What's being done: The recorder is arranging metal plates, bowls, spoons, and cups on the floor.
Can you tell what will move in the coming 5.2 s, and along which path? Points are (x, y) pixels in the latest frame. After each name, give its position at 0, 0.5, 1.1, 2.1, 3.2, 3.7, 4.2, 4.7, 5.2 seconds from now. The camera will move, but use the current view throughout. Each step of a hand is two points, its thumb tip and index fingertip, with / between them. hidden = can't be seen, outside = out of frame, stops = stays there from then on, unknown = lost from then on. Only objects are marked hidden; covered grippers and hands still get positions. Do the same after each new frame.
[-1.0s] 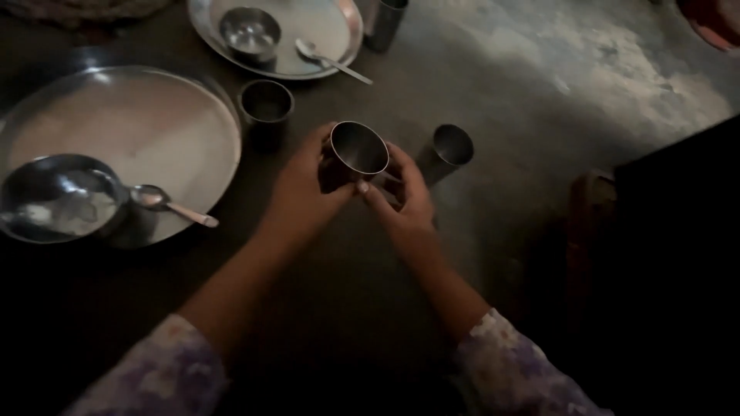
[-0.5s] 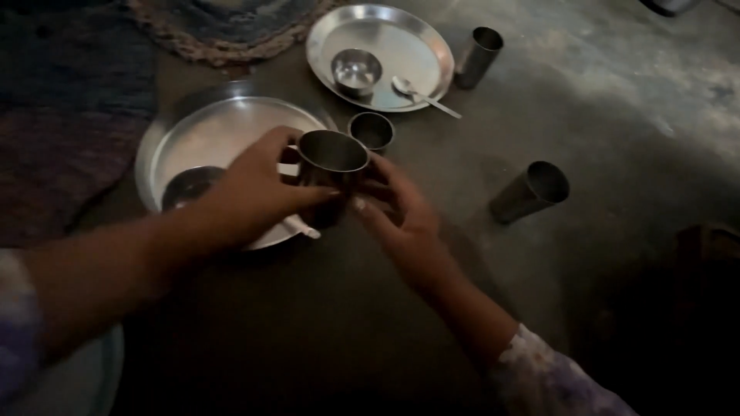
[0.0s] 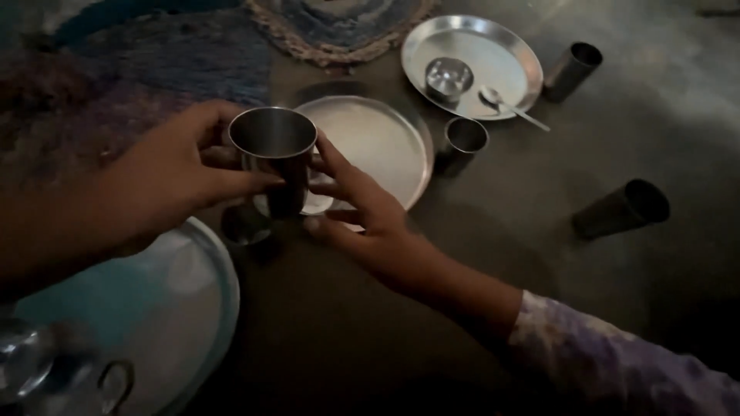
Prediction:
steel cup: (275, 156) (129, 186) outside outside outside outside outside outside outside
left hand: (270, 188)/(261, 140) (135, 216)/(123, 159) outside outside outside outside outside outside outside
right hand: (316, 220)/(323, 125) (199, 251)/(177, 137) outside outside outside outside outside outside outside

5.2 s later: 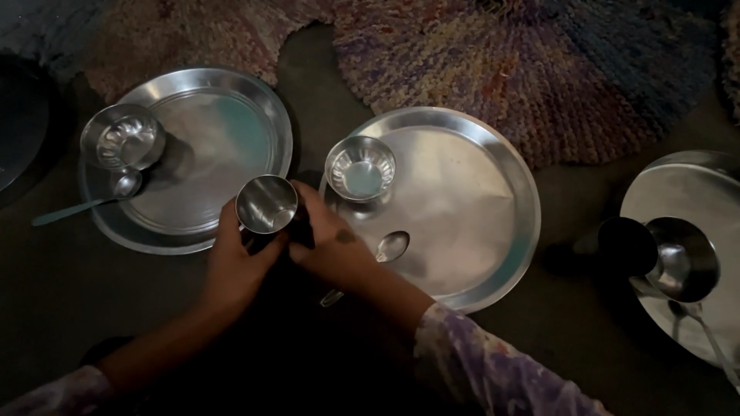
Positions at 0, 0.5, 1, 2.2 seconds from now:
left hand: (286, 239)/(252, 193) (276, 246)/(253, 200) (269, 254)/(228, 212) (277, 244)/(232, 182)
right hand: (290, 244)/(292, 183) (282, 247)/(288, 173) (270, 251)/(263, 175) (279, 242)/(272, 173)

